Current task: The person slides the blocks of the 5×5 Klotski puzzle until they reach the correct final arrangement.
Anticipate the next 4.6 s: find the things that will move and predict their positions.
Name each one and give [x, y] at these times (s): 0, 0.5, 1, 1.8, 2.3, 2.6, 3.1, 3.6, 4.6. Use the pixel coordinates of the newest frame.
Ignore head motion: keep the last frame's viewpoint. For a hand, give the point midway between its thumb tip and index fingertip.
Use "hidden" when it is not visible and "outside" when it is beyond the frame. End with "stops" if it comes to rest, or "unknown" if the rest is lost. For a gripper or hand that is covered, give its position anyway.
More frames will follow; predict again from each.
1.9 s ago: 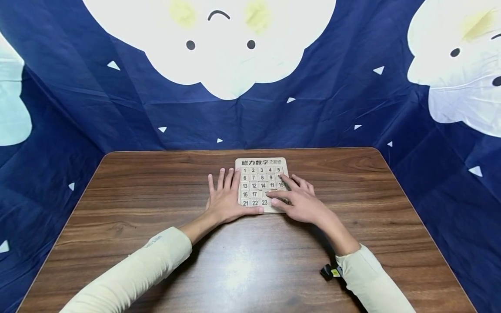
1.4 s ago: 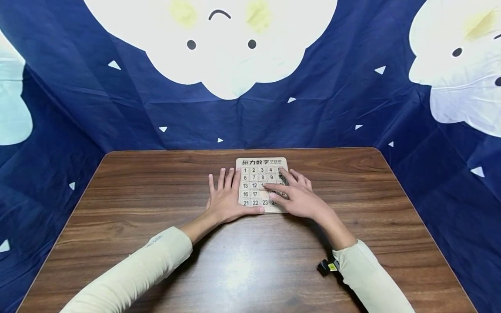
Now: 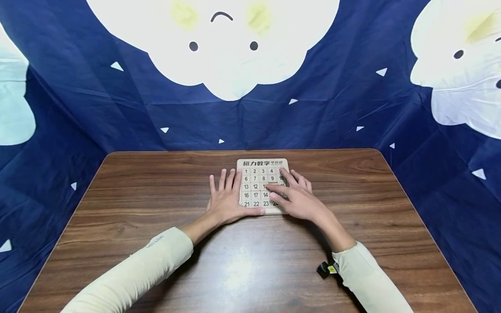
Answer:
right hand: [262, 192] [267, 193] [262, 196] [270, 196] [270, 196] [266, 196] [252, 200] stops

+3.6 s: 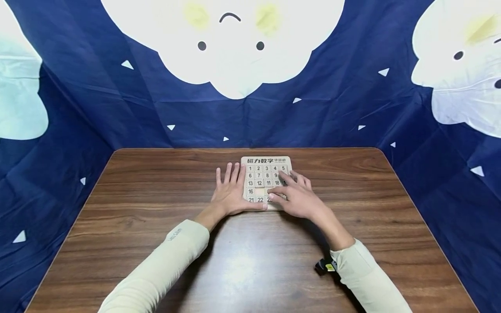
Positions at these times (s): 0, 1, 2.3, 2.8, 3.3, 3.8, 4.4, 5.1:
number 17 tile: [269, 191] hidden [270, 186] [270, 180] stops
number 12 tile: [259, 183] [260, 191] [261, 189] [261, 188] [269, 188] hidden hidden hidden
number 16 tile: [250, 191] [250, 191] [250, 191] [250, 191] [250, 191] [253, 188] [261, 188] hidden
right hand: [262, 194] [258, 194] [263, 189] [256, 192] [264, 191] [250, 193] [257, 192] [246, 189]

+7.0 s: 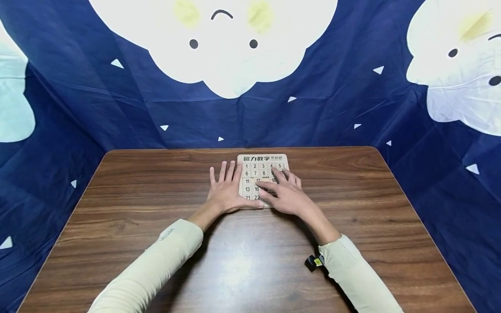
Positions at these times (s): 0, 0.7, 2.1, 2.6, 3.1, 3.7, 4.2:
number 12 tile: hidden [265, 188] [265, 181] [265, 181] [265, 181] [256, 181] [256, 181]
number 16 tile: [257, 190] [257, 190] [257, 190] [257, 190] [257, 190] [262, 186] [265, 183]

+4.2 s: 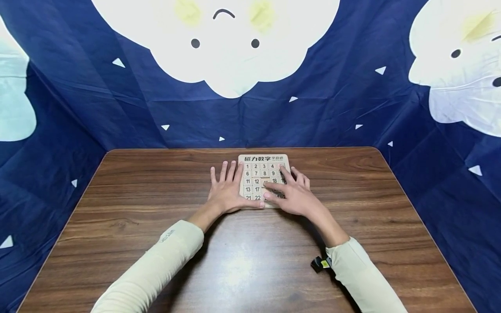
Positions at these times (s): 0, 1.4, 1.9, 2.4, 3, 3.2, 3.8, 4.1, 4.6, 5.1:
number 13 tile: [248, 190] [248, 189] [257, 189] [257, 189] [257, 189] [257, 189] [257, 189] [257, 189] [257, 181] [257, 181]
right hand: [258, 190] [247, 191] [250, 192] [243, 190] [244, 196] [249, 191] [243, 191] [250, 196] [251, 189] [258, 195]

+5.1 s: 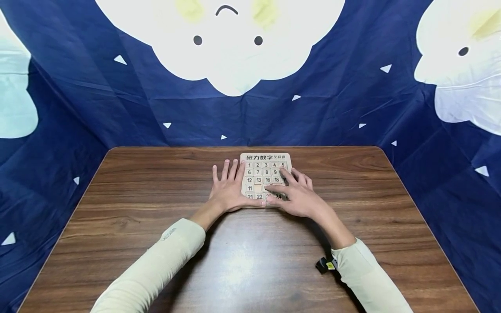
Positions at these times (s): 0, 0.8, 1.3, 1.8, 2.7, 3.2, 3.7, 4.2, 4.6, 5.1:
right hand: [260, 194] [260, 189] [260, 195] [254, 188] [248, 187] [246, 194] [245, 193] [259, 185] [249, 188] [258, 185]

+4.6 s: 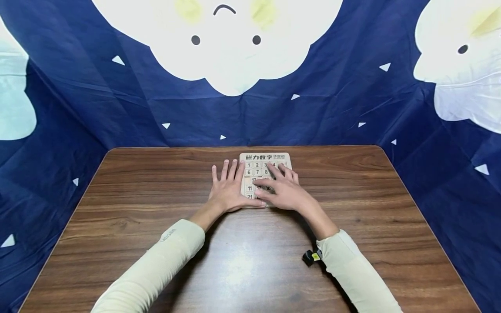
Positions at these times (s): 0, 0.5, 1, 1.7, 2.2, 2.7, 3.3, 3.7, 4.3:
number 18 tile: hidden hidden [274, 180] [267, 180] [267, 180] [267, 180] [268, 187] stops
right hand: [248, 188] [257, 185] [264, 184] [268, 194] [264, 191] [269, 192] [259, 194] [251, 187] [260, 186]

